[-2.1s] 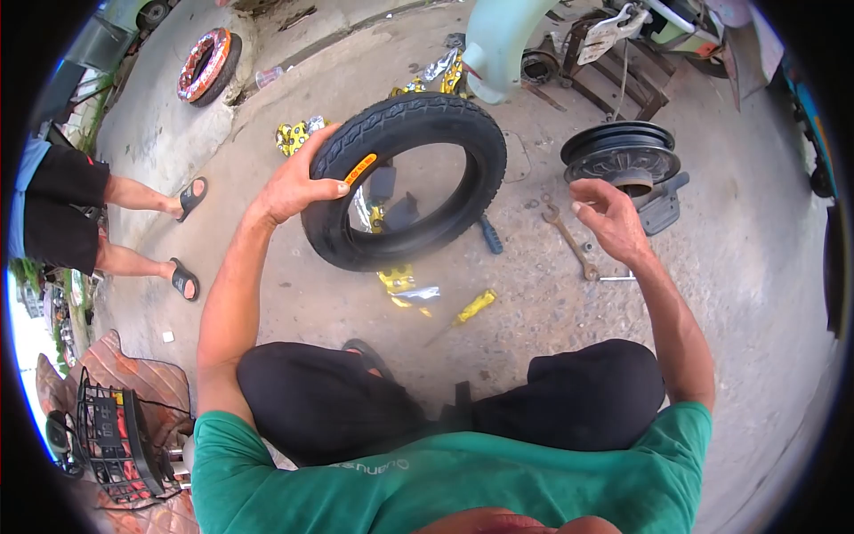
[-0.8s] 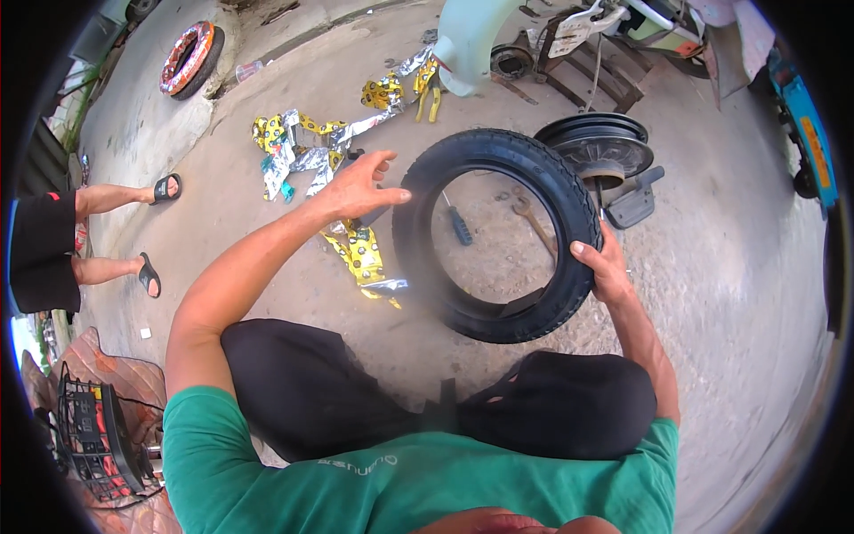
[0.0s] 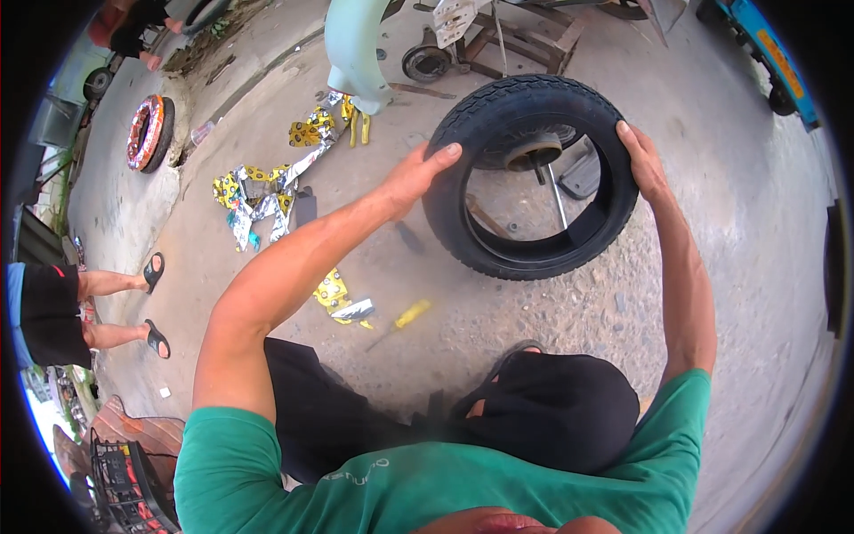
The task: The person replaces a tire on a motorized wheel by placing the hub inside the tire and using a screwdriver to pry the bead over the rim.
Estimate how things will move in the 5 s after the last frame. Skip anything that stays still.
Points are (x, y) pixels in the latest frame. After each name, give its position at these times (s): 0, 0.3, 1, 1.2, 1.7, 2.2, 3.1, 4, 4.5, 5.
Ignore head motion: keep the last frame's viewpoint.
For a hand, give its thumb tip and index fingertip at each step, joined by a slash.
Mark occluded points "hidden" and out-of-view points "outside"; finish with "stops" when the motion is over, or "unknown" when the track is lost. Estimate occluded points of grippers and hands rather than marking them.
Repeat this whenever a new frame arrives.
black rubber tire: (531, 178) (527, 163) (546, 204) (552, 207) (556, 211) (513, 199) (534, 167) (519, 118) stops
small black tire spacer: hidden hidden (541, 250) (539, 253) (505, 267) (464, 283) hidden hidden hidden (329, 298)
left hand: (456, 147)/(454, 147) (451, 136)/(445, 131) (531, 205)/(494, 165) (542, 213)/(507, 172) (553, 226)/(512, 179) (514, 185)/(486, 155) (475, 132)/(470, 121) (451, 66)/(442, 73) (463, 63)/(453, 72) (466, 78)/(449, 86)
right hand: (621, 122)/(612, 129) (616, 116)/(606, 123) (537, 264)/(562, 233) (535, 264)/(557, 216) (553, 240)/(552, 240) (475, 306)/(482, 254) (630, 131)/(618, 132) (601, 75)/(589, 87) (601, 77)/(591, 90) (601, 83)/(579, 88)

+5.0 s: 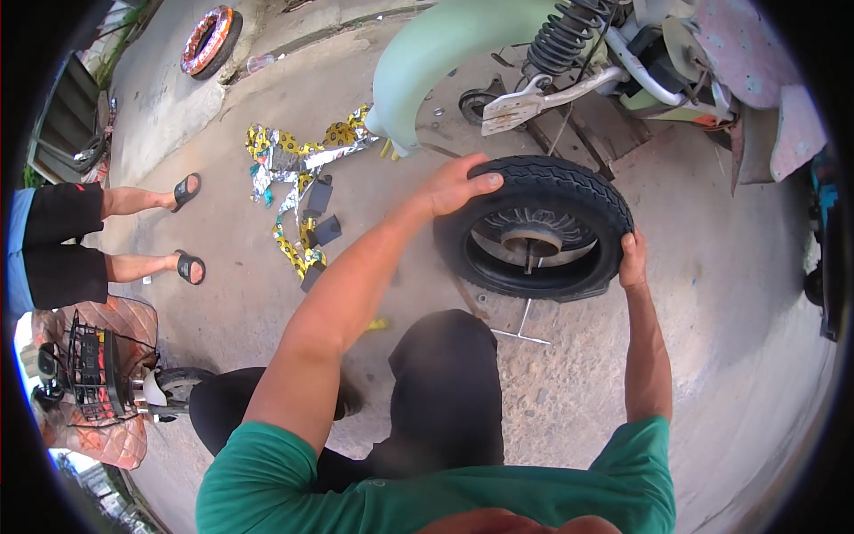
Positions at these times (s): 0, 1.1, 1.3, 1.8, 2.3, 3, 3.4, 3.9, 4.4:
black rubber tire: (534, 228) (531, 220) (535, 229) (536, 210) (534, 204) (541, 211) (540, 215) (542, 234) (544, 227)
left hand: (500, 179)/(489, 162) (492, 169)/(491, 155) (500, 175)/(499, 160) (508, 145)/(510, 143) (491, 131)/(498, 142) (487, 127)/(504, 146) (479, 131)/(498, 148) (487, 137)/(508, 156) (479, 136)/(501, 155)
right hand: (629, 236)/(614, 215) (625, 234)/(615, 218) (628, 242)/(619, 229) (637, 226)/(619, 207) (632, 212)/(610, 199) (643, 226)/(618, 206) (636, 234)/(610, 213) (645, 245)/(614, 226) (650, 230)/(615, 216)

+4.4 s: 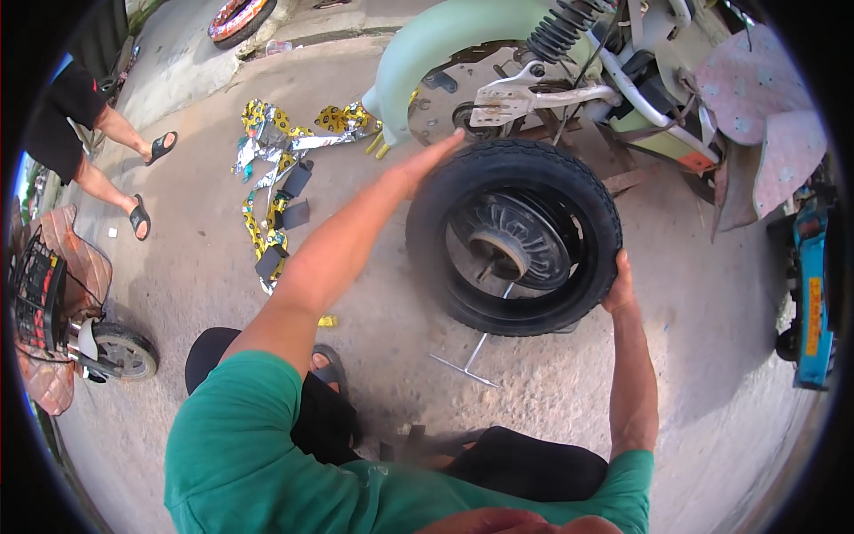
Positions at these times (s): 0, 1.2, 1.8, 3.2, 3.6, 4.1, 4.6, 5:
left hand: (462, 134)/(480, 160) (453, 202)/(475, 220) (422, 157)/(453, 173) (422, 165)/(446, 184) (442, 160)/(461, 175) (435, 154)/(459, 170) stops
right hand: (625, 251)/(589, 240) (623, 232)/(581, 233) (623, 235)/(588, 229) (622, 231)/(587, 230) (630, 236)/(594, 232) (622, 232)/(590, 226) (615, 237)/(585, 231) (607, 237)/(577, 232)

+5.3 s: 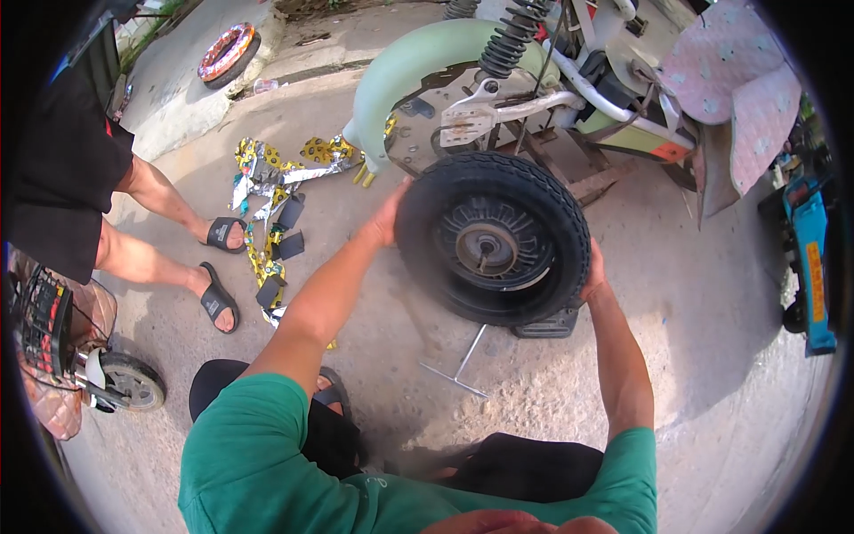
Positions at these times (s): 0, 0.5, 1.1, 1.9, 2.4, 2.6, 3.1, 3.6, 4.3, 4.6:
black rubber tire: (492, 239) (491, 240) (504, 238) (488, 228) (456, 181) stops
gray-handled screwdriver: hidden hidden (333, 252) (333, 252) (333, 252) (333, 252) (333, 252) (333, 252) (353, 277) (366, 238)
left hand: (409, 176)/(441, 188) (407, 183)/(435, 194) (434, 176)/(453, 190) (449, 195)/(454, 192) outside/(526, 7) outside/(564, 5) outside/(580, 4) (494, 21)/(505, 18) (359, 286)/(351, 284) (349, 258)/(358, 252)
right hand: (587, 232)/(556, 234) (589, 211)/(583, 208) (581, 7)/outside (605, 8)/outside (593, 20)/(597, 2) (599, 30)/(602, 11) (597, 24)/(599, 6) (606, 28)/(608, 12) (583, 18)/(585, 8) (590, 17)/(594, 7)

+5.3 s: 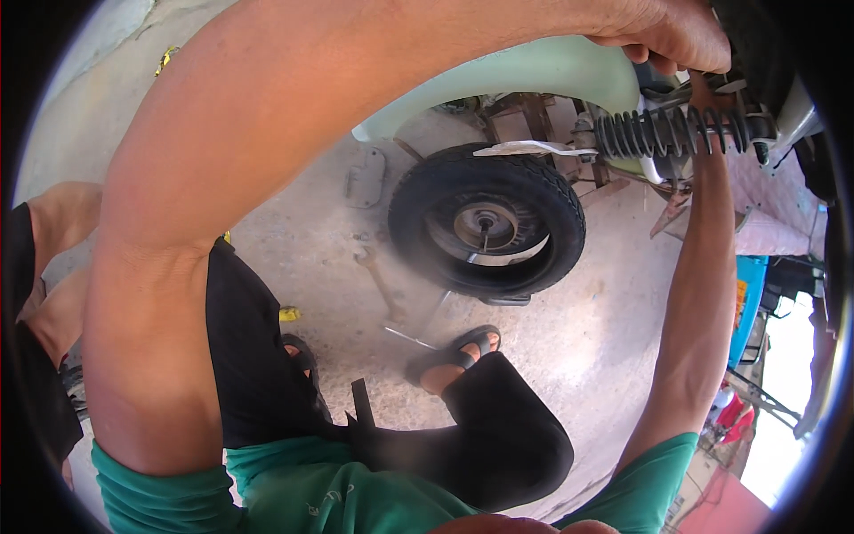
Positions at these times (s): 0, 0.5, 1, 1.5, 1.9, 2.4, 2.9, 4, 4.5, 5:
black rubber tire: (487, 222) (487, 222) (487, 222) (487, 222) (487, 222) (487, 222) (487, 222) (487, 222) (491, 238) (497, 265)
gray-handled screwdriver: hidden hidden hidden (685, 58) (665, 61) (645, 65) (648, 78) (318, 260) (354, 268) (354, 268)
left hand: (731, 96)/(722, 83) (614, 49)/(615, 45) (587, 34)/(590, 35) (672, 60)/(660, 48) (670, 75)/(653, 53) (657, 90)/(687, 88) (665, 93)/(707, 89) (299, 262)/(315, 241) (464, 156)/(473, 116) (469, 229)/(464, 174)
right hand: (688, 51)/(697, 42) (685, 58)/(693, 48) (685, 69)/(691, 60) (684, 71)/(690, 58) (683, 70)/(692, 58) (682, 78)/(690, 65) (685, 81)/(689, 66) (693, 86)/(687, 59) (674, 58)/(689, 46) (668, 45)/(688, 34)

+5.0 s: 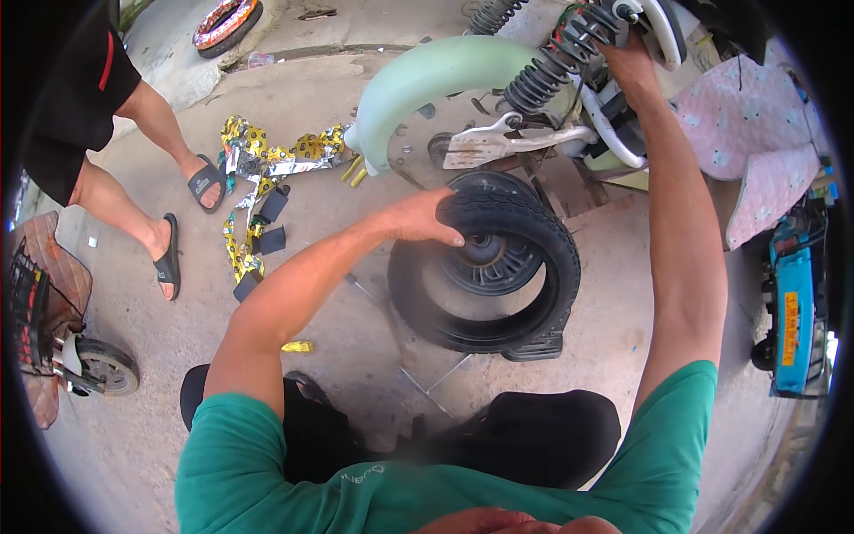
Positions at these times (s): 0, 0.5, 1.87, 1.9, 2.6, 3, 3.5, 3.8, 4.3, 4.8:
black rubber tire: (483, 270) (465, 298) (359, 312) stops
hub motor wheel rim: (488, 243) (488, 243) (486, 232) (488, 233) (495, 249) (500, 291) (507, 289) (489, 270) (447, 257) (433, 252)
left hand: (459, 245)/(458, 205) (417, 281)/(429, 247) (510, 186)/(499, 168) (510, 186)/(499, 171) (483, 222)/(479, 208) (505, 300)/(508, 289) (510, 305)/(505, 267) (480, 278)/(457, 249) (437, 253)/(404, 238) (414, 243)/(383, 231)

